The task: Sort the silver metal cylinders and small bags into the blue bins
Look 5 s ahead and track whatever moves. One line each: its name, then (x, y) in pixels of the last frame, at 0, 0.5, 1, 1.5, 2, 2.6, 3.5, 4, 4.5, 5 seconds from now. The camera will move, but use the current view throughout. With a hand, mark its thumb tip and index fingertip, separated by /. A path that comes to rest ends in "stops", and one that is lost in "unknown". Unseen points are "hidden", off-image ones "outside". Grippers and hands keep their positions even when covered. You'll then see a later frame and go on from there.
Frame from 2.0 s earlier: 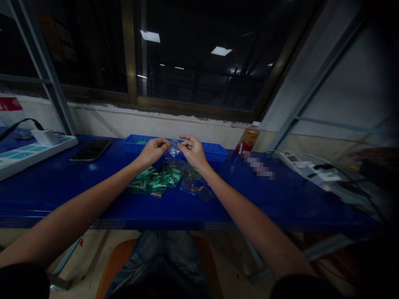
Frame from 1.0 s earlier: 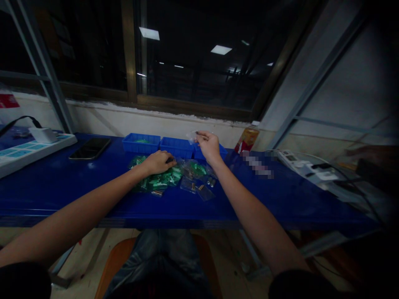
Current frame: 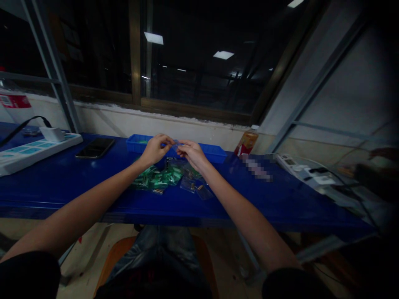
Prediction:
small clear plastic bag: (175, 146) (171, 145) (175, 147) (172, 145) (178, 144) (210, 142) hidden hidden hidden hidden
small clear plastic bag: hidden hidden hidden hidden hidden hidden (175, 152) (179, 149) (170, 146) (184, 147)
left hand: (170, 146)/(174, 145) (173, 142)/(175, 147) (169, 149)/(175, 147) (169, 141)/(172, 141) (174, 148)/(178, 148) (175, 162)/(175, 162) (174, 143)/(175, 152) (178, 152)/(180, 152) (170, 142)/(170, 148) (177, 152)/(181, 148)
right hand: (178, 145)/(177, 142) (180, 150)/(174, 148) (178, 146)/(177, 147) (178, 148)/(173, 148) (180, 142)/(178, 147) (209, 142)/(208, 141) (181, 150)/(175, 149) (180, 142)/(178, 152) (173, 151)/(169, 146) (186, 141)/(185, 146)

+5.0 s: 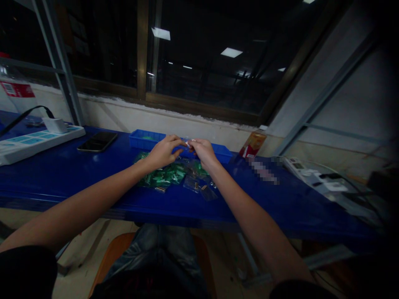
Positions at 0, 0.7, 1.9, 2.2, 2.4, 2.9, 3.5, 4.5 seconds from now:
small clear plastic bag: hidden (178, 150) (183, 143) (179, 144) (177, 141) (190, 145) (207, 139) hidden
left hand: (182, 150)/(185, 146) (176, 148)/(177, 149) (179, 146)/(181, 146) (177, 135)/(179, 147) (176, 139)/(177, 144) (186, 154)/(188, 150) (181, 160)/(180, 161) (177, 142)/(178, 145)
right hand: (190, 139)/(189, 144) (199, 140)/(197, 144) (185, 138)/(182, 147) (184, 145)/(181, 146) (180, 147)/(175, 146) (193, 138)/(190, 144) (203, 139)/(203, 141) (182, 149)/(179, 146)

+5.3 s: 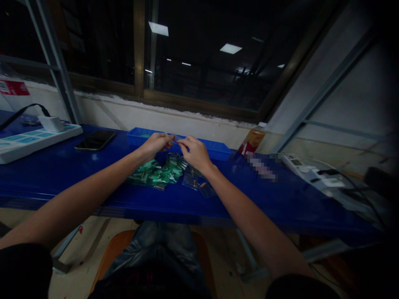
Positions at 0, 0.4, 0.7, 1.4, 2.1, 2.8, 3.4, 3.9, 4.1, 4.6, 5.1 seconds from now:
small clear plastic bag: (176, 140) (184, 142) (212, 124) hidden hidden hidden hidden hidden hidden hidden hidden
small clear plastic bag: hidden hidden hidden (173, 146) (176, 145) (174, 140) (175, 144) (175, 135) (177, 140) (184, 141) (216, 137)
left hand: (174, 134)/(174, 142) (178, 145)/(180, 144) (184, 158)/(184, 156) (171, 142)/(176, 138) (170, 138)/(173, 137) (169, 133)/(171, 132) (171, 143)/(178, 135) (171, 130)/(173, 136) (176, 136)/(177, 143) (178, 145)/(182, 144) (183, 153)/(182, 154)
right hand: (181, 144)/(175, 143) (187, 136)/(182, 142) (214, 129)/(212, 127) (187, 148)/(187, 145) (185, 145)/(185, 148) (184, 149)/(180, 146) (177, 145)/(177, 143) (182, 141)/(180, 140) (183, 143)/(177, 141) (185, 135)/(184, 143) (213, 135)/(213, 138)

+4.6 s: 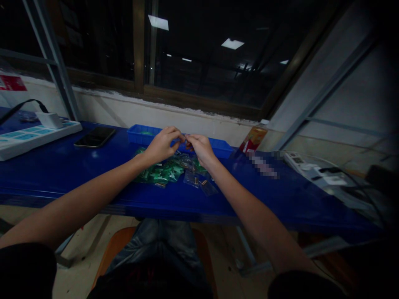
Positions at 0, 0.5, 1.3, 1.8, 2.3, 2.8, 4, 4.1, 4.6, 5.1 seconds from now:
small clear plastic bag: (185, 138) (218, 135) hidden hidden hidden hidden hidden hidden hidden hidden
small clear bag with metal cylinders: (191, 179) (191, 179) (191, 179) (191, 179) (190, 180) (180, 141) stops
left hand: (179, 142)/(184, 141) (184, 150)/(183, 151) (178, 126)/(181, 139) (178, 135)/(179, 134) (189, 177)/(189, 175) (177, 138)/(176, 139) (177, 141)/(177, 142) (177, 140)/(176, 142) (176, 140)/(176, 142) (178, 137)/(177, 139)
right hand: (186, 132)/(185, 140) (215, 132)/(215, 136) (186, 134)/(184, 135) (187, 134)/(187, 129) (214, 135)/(217, 132) (182, 140)/(182, 143) (179, 143)/(178, 143) stops

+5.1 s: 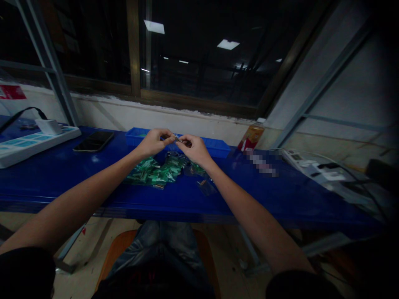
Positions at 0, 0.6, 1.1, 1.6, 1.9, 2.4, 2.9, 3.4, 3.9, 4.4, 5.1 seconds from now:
small clear bag with metal cylinders: (177, 140) (175, 142) (176, 143) (177, 134) (179, 132) (177, 132) (176, 136) (174, 136) (179, 134) (195, 132) hidden
left hand: (175, 139)/(175, 141) (173, 138)/(174, 139) (173, 137)/(174, 140) (175, 133)/(174, 134) (176, 132)/(175, 131) (170, 119)/(172, 142) (173, 127)/(171, 141) (171, 134)/(171, 137) (176, 136)/(174, 135) (177, 147)/(178, 151) (198, 158)/(193, 157)
right hand: (177, 143)/(177, 143) (180, 139)/(181, 141) (181, 140)/(180, 141) (179, 139)/(179, 136) (182, 137)/(180, 135) (183, 138)/(181, 136) (179, 141)/(177, 139) (177, 143)/(174, 138) (178, 140)/(183, 129) (199, 132)/(198, 135) (197, 137)/(195, 139)

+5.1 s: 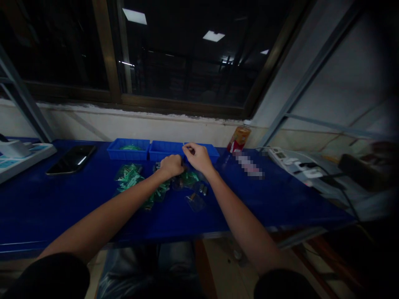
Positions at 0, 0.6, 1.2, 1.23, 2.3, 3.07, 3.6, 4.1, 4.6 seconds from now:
small clear plastic bag: hidden hidden hidden hidden (175, 169) (170, 157) (203, 143) hidden hidden
small clear plastic bag: hidden hidden hidden hidden hidden hidden hidden (172, 175) (166, 160)
left hand: (187, 168)/(181, 167) (163, 153)/(161, 154) (163, 155)/(164, 155) (164, 156)/(165, 156) (174, 169)/(176, 171) (165, 159)/(169, 156) (179, 188)/(178, 175) (166, 176)/(168, 177) (157, 155)/(159, 155)
right hand: (184, 148)/(182, 149) (170, 156)/(170, 158) (167, 152)/(164, 160) (167, 150)/(164, 160) (181, 160)/(179, 163) (173, 148)/(170, 158) (204, 142)/(204, 137) (171, 160)/(170, 158) (170, 153)/(167, 159)

